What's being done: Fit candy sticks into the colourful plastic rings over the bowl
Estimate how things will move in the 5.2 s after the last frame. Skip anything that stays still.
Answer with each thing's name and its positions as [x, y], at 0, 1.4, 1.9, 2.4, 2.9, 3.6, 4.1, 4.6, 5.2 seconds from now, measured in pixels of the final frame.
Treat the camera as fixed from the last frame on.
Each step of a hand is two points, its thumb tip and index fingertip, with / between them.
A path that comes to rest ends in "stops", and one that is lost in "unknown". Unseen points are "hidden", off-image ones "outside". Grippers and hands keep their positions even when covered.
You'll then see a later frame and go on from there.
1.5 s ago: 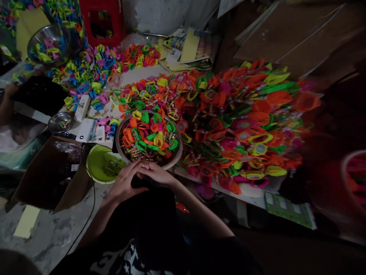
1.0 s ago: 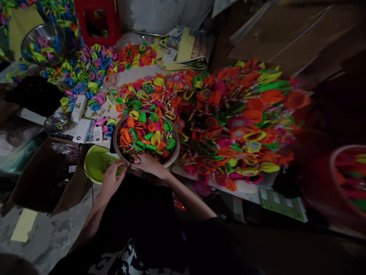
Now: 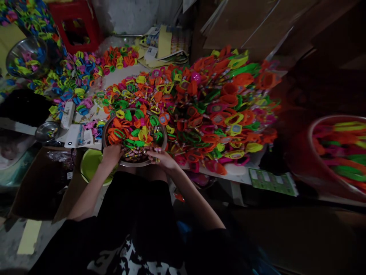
left hand: [124, 152]/[120, 149] [129, 168]/[128, 159] [126, 169]/[128, 166] [125, 172]/[127, 169] [124, 171]/[126, 168] [124, 173]/[127, 170] [122, 173]/[125, 170] stops
right hand: [147, 152]/[144, 149] [137, 163]/[137, 166] [133, 151]/[130, 147] [133, 151]/[128, 144] [146, 150]/[142, 146] [145, 149]/[141, 149] [149, 149]/[148, 146] [144, 157]/[141, 155] [140, 156]/[137, 154]

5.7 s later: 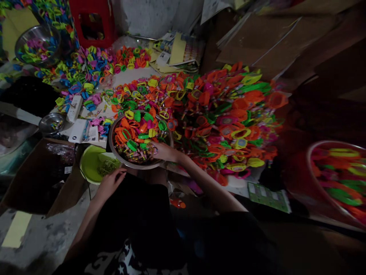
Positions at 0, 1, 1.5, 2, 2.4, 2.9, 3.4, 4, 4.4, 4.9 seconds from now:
bunch of candy sticks: hidden hidden [148, 157] [152, 153] [148, 154] [147, 153] [148, 152] [148, 153] [158, 153] [163, 147]
green plastic ring: hidden hidden hidden hidden hidden hidden hidden hidden [134, 146] [144, 144]
left hand: [124, 175]/[126, 171] [123, 174]/[125, 171] [128, 162]/[128, 161] [133, 160]/[128, 160] [135, 160]/[131, 160] [133, 160]/[131, 160] [133, 159]/[129, 159] [136, 152]/[139, 147] [126, 142]/[128, 138] [136, 140]/[137, 139]

